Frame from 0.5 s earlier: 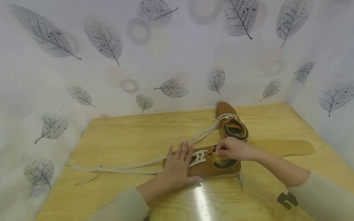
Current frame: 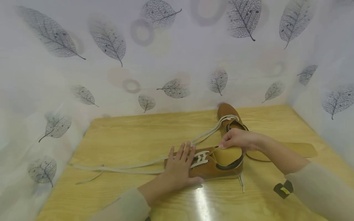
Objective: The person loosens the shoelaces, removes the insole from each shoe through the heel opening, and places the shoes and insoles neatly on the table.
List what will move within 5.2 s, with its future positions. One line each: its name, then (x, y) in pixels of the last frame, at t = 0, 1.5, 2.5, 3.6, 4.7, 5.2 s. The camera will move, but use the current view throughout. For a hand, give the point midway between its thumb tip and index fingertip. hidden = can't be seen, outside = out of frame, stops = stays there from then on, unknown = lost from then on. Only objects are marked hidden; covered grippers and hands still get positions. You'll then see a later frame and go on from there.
tan insole: (227, 157) (229, 155) (245, 148) (261, 144) (289, 171) (291, 173)
right hand: (221, 149) (235, 158) (252, 155) (256, 152) (295, 176) unknown

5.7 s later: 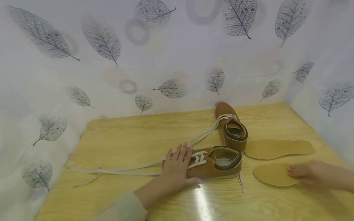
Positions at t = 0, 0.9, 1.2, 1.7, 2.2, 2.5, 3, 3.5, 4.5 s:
brown shoe with white laces: (203, 165) (203, 165) (203, 165) (203, 165) (203, 165) (200, 162) (195, 156) (194, 148) (206, 135)
right hand: (291, 178) (266, 157) (252, 151) (231, 149) (228, 152) (224, 152) (219, 151) (215, 146) (223, 145)

